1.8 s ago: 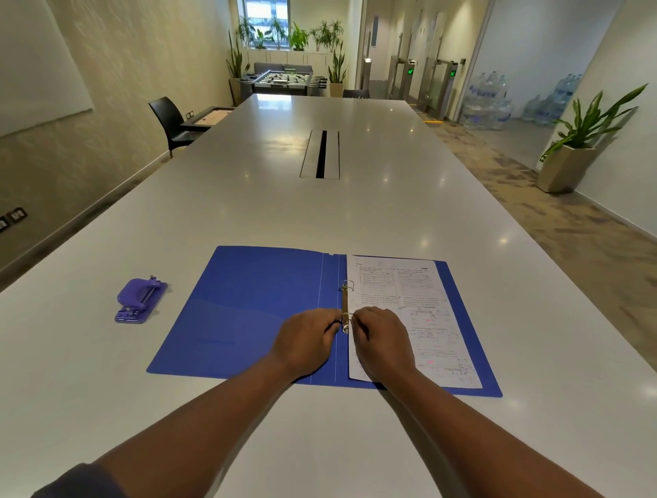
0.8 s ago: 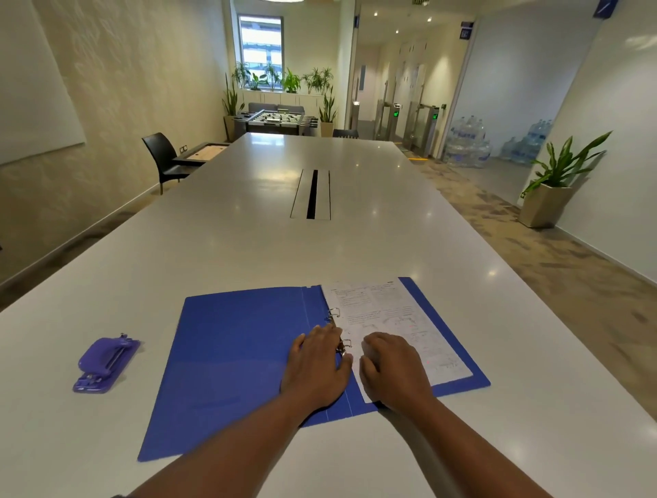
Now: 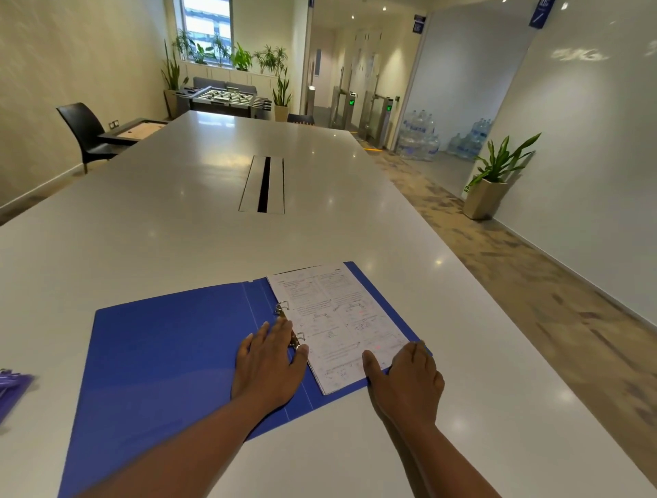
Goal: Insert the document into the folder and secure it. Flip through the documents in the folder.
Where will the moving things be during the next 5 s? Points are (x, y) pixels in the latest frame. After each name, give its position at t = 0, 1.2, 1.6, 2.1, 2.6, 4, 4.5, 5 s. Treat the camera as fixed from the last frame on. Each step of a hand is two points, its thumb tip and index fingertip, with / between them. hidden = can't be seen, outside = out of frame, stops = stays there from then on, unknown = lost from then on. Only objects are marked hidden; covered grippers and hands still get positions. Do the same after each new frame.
stack of printed white sheets: (337, 323) (343, 327) (304, 332) (301, 331) (296, 330) (296, 333) (296, 334) (294, 328)
left hand: (303, 342)/(289, 318) (294, 316)/(289, 312) (229, 304)/(230, 302) (218, 295)/(192, 275) (199, 299)/(207, 286) (203, 288)/(218, 277) (216, 290)/(230, 276) (259, 277)/(255, 295)
right hand: (370, 352)/(414, 341) (331, 341)/(326, 334) (299, 346)/(295, 347) (372, 358)/(413, 340) (371, 361)/(411, 339) (390, 300)/(384, 307) (378, 303)/(376, 307) (288, 318)/(301, 314)

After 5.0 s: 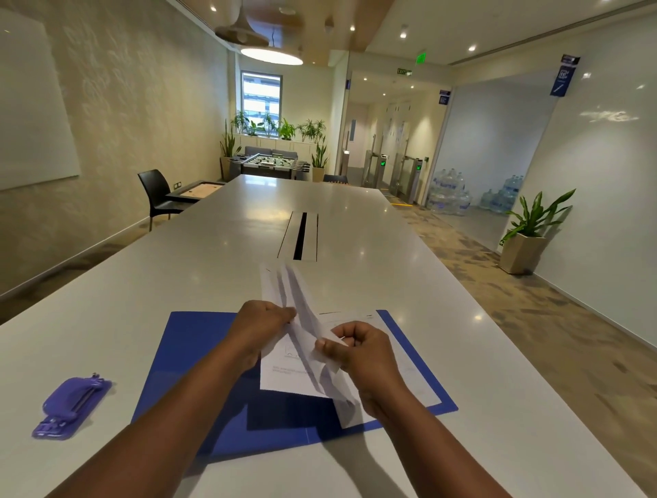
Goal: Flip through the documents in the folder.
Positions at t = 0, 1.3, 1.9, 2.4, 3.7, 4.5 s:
left hand: (294, 308)/(290, 324) (265, 309)/(262, 282) (265, 311)/(258, 321) (262, 296)/(254, 316) (292, 295)/(286, 316) (261, 300)/(245, 322)
right hand: (316, 341)/(327, 339) (360, 330)/(361, 331) (296, 350)/(296, 335) (400, 395)/(427, 389) (345, 343)/(368, 347) (407, 321)/(421, 344)

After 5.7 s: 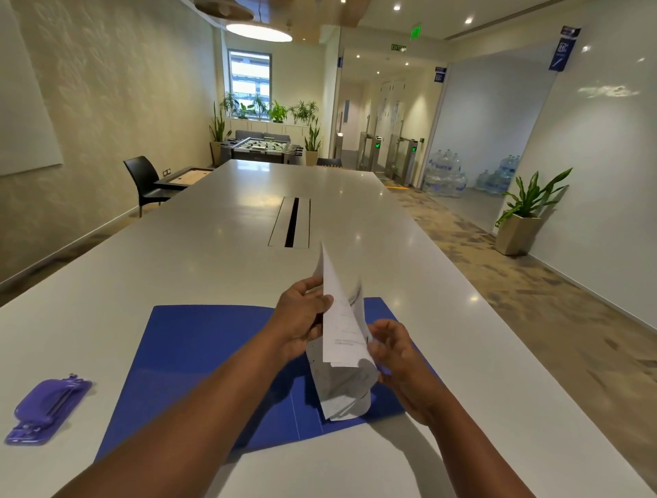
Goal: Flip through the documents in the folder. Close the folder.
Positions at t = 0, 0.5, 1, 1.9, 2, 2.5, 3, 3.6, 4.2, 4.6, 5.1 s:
blue ring binder: (293, 370) (293, 370) (293, 370) (293, 371) (294, 369) (296, 368) (294, 368) (289, 369) (290, 370) (300, 368) (340, 349)
stack of printed white sheets: (342, 344) (350, 351) (359, 352) (358, 352) (359, 355) (362, 354) (365, 362) (366, 391) stops
left hand: (331, 299)/(326, 282) (315, 351)/(314, 328) (332, 373)/(319, 343) (327, 374)/(321, 346) (325, 375)/(324, 347) (322, 374)/(314, 342) (320, 380)/(314, 349) (235, 349)/(211, 329) (163, 326)/(156, 313) (214, 269)/(224, 254) (327, 329)/(324, 310)
right hand: (364, 342)/(368, 326) (389, 328)/(392, 329) (418, 365)/(423, 357) (394, 359)/(416, 361) (395, 361)/(418, 362) (341, 374)/(349, 343) (325, 389)/(338, 358) (311, 399)/(321, 365) (308, 400)/(321, 368) (305, 402)/(320, 368) (410, 313)/(376, 315)

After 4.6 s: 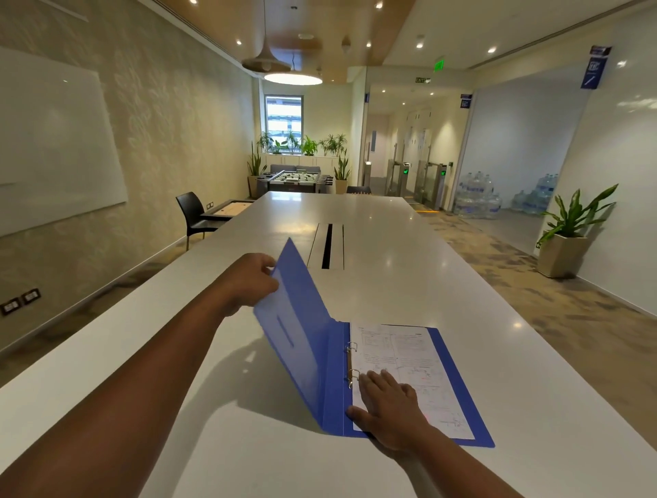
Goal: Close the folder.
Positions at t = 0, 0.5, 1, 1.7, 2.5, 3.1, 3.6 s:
blue ring binder: (344, 370) (378, 351) (408, 371) (399, 373) (352, 351) (348, 343) (348, 341)
left hand: (271, 282)/(278, 270) (367, 335)/(363, 319) (385, 381)/(357, 345) (363, 357)/(346, 358) (318, 337)/(310, 333) (318, 327)/(307, 310) (328, 327)/(316, 313)
right hand: (347, 404)/(360, 376) (441, 320)/(411, 324) (459, 367)/(462, 371) (420, 396)/(444, 393) (386, 362)/(407, 351) (382, 354)/(399, 359) (381, 341)/(398, 333)

